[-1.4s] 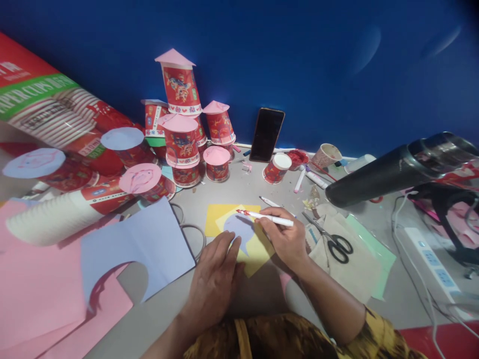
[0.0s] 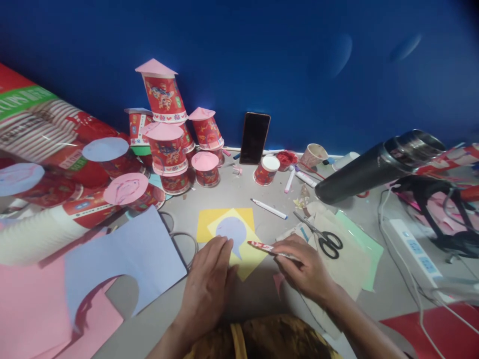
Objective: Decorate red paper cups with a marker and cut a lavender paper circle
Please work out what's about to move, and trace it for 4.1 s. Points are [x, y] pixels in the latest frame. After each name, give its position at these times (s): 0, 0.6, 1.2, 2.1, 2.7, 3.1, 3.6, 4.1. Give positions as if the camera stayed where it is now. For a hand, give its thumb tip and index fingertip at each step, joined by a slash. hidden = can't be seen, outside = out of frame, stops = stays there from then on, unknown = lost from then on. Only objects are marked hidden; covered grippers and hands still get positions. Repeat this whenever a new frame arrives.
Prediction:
white marker with blue end: [269, 208] [269, 208] [267, 207] [250, 213] [247, 221] stops
right hand: [281, 253]/[273, 253] [302, 201]/[299, 203] [272, 214]/[277, 210] [248, 210]/[246, 213] [239, 222]/[240, 225] stops

